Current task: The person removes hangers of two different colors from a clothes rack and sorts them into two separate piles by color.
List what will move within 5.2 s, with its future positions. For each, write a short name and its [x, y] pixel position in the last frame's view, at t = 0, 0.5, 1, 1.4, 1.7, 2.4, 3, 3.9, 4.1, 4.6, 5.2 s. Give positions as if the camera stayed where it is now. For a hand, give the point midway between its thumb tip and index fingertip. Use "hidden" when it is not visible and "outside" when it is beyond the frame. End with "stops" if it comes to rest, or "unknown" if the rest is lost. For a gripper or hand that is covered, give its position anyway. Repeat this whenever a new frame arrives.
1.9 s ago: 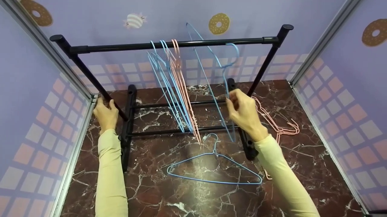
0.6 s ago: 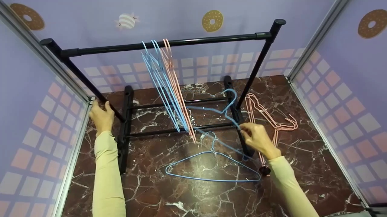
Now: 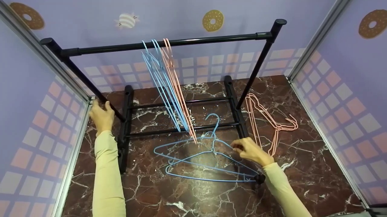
blue wire hanger: [209, 153] [209, 163] [210, 165] stops
pink wire hanger: [180, 90] [180, 90] [180, 90] [180, 90] [180, 90] [180, 90] [180, 90] [179, 84] [184, 82] [204, 92] [220, 109]
right hand: [230, 146] [229, 153] [232, 155] [230, 156] [229, 150] [211, 113] [185, 93] [183, 94] [189, 94] [217, 107] [234, 122]

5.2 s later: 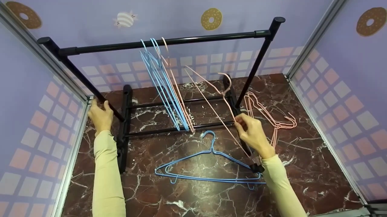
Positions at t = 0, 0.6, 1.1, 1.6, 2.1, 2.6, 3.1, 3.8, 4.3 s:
pink wire hanger: [220, 107] [244, 118] [267, 114] [278, 116] [270, 122] [267, 129] stops
right hand: [234, 120] [261, 129] [273, 134] [280, 138] [276, 138] [276, 142] [276, 140] [245, 116] [212, 98]

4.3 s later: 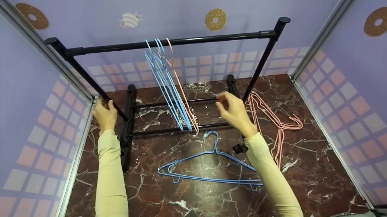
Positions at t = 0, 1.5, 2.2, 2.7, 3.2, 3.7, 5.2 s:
pink wire hanger: [180, 88] [185, 84] [212, 89] [243, 105] [271, 103] [273, 114] [270, 132]
right hand: [215, 99] [190, 94] [228, 99] [261, 110] [275, 118] [278, 128] [276, 144]

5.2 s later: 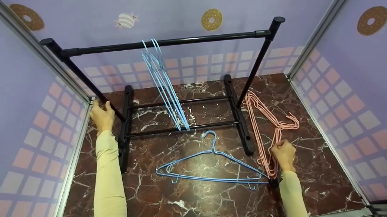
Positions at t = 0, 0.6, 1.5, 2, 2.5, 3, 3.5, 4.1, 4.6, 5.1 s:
blue wire hanger: [169, 87] [169, 87] [169, 87] [170, 87] [175, 79] [190, 80] [215, 91] [219, 120] [212, 155] [211, 165]
right hand: [274, 143] [240, 112] [181, 92] [173, 93] [180, 88] [204, 89] [230, 99] [239, 122] [235, 149] [233, 159]

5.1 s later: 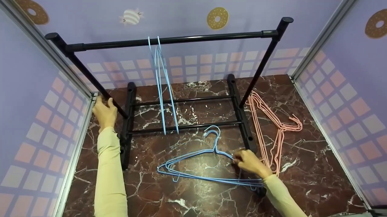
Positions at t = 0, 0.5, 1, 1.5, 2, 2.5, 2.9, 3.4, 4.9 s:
blue wire hanger: [167, 86] [167, 86] [167, 86] [167, 86] [167, 86] [165, 86] [173, 80] [195, 83] [213, 161]
right hand: [235, 159] [233, 158] [231, 153] [210, 118] [175, 87] [160, 81] [164, 84] [190, 94] [234, 150]

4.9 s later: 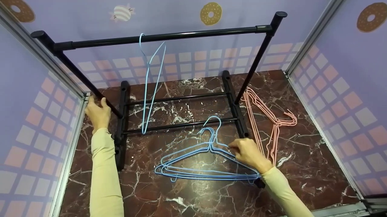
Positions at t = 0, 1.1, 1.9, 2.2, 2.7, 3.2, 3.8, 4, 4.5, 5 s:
blue wire hanger: [152, 84] [152, 84] [152, 84] [152, 84] [152, 84] [152, 84] [154, 82] [157, 78] [160, 73] [180, 94]
right hand: [230, 146] [223, 151] [222, 148] [211, 129] [165, 88] [145, 79] [144, 79] [149, 78] [163, 79] [199, 89]

